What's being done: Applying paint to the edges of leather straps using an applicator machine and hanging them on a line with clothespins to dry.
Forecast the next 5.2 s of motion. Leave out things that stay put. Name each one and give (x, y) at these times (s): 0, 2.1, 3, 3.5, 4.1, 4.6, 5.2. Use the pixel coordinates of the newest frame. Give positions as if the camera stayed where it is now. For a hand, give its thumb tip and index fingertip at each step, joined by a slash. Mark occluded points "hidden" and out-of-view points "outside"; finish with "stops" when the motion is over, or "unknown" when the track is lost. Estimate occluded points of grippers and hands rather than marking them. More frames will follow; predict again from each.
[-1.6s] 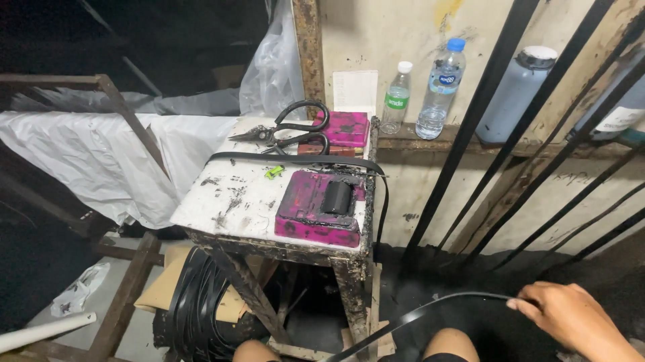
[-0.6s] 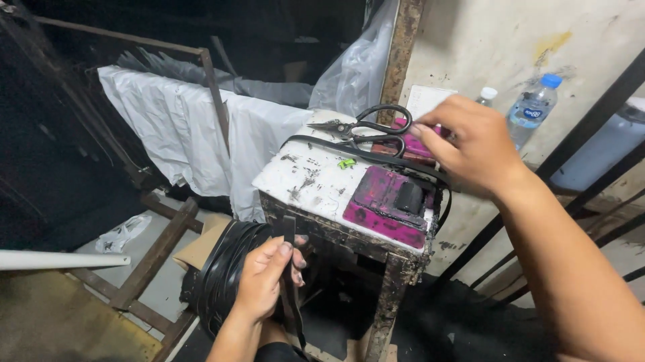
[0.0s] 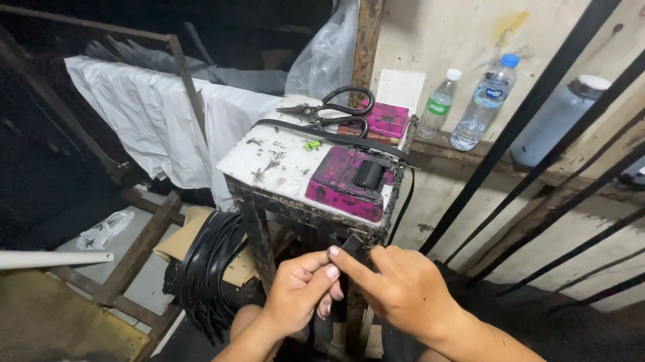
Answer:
black leather strap: (328, 297) (425, 315) (367, 281) (330, 269) (266, 179) (220, 66) (235, 78)
left hand: (335, 267)/(344, 274) (178, 231)/(191, 209) (316, 289)/(322, 290) (234, 253)/(236, 250) (175, 157)/(169, 149) (174, 64)/(156, 58) (198, 79)/(190, 73)
right hand: (359, 271)/(339, 247) (449, 327)/(468, 331) (422, 282)/(457, 290) (458, 299)/(481, 300) (426, 257)/(429, 257) (399, 166)/(400, 161) (376, 161)/(375, 152)

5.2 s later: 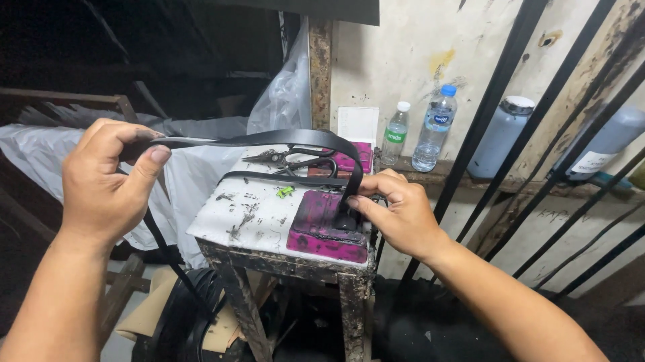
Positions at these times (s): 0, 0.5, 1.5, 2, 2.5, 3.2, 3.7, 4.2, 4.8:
black leather strap: (202, 142) (202, 147) (165, 160) (155, 188) (240, 195) (208, 206) (214, 205) (213, 204) (367, 211)
left hand: (162, 147)/(153, 142) (157, 149)/(146, 142) (106, 167)/(96, 159) (123, 198)/(122, 187) (232, 204)/(232, 185) (311, 207)/(315, 203) (325, 209)/(329, 203) (329, 209)/(330, 203) (331, 211)/(329, 212)
right hand: (352, 200)/(350, 192) (349, 204)/(347, 195) (344, 209)/(329, 195) (340, 209)/(329, 201) (339, 209)/(332, 205) (348, 209)/(342, 207) (363, 210)/(356, 209) (382, 209)/(378, 210) (433, 219)/(433, 218)

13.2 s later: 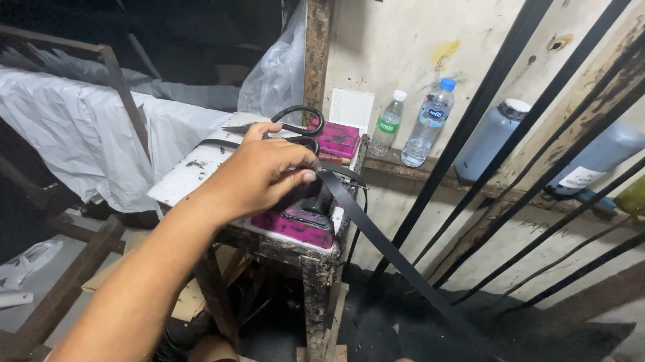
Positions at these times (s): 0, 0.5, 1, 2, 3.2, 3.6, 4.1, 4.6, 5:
black leather strap: (388, 249) (388, 259) (429, 285) (499, 340) outside outside outside outside outside
left hand: (313, 177)/(313, 171) (324, 181)/(326, 174) (353, 181)/(352, 175) (525, 158)/(503, 156) outside outside outside outside outside

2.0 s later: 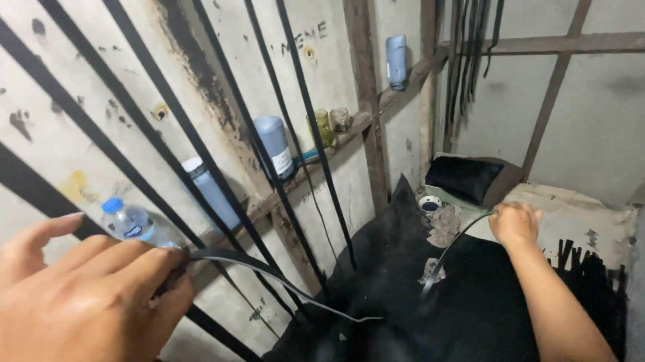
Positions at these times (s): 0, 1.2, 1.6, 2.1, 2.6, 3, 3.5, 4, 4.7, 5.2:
black leather strap: (358, 320) (510, 73) (516, 56) (523, 50) (533, 30) (503, 8) outside outside outside outside
left hand: (183, 257)/(165, 276) (471, 13)/(465, 11) outside outside outside outside outside outside outside outside
right hand: (496, 213)/(492, 216) (535, 25)/(536, 13) (500, 15)/(501, 13) outside outside outside outside outside outside outside

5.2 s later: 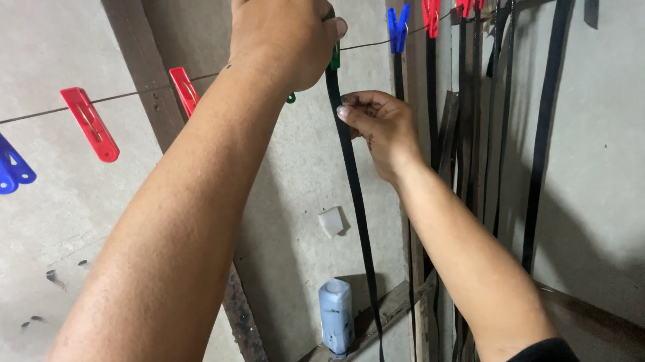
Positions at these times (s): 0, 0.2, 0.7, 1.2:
left hand: (340, 23)/(323, 39) (341, 25)/(322, 48) (342, 26)/(319, 27) (347, 20)/(335, 31)
right hand: (341, 111)/(345, 101) (339, 109)/(344, 99) (350, 134)/(349, 116) (371, 264)/(370, 236)

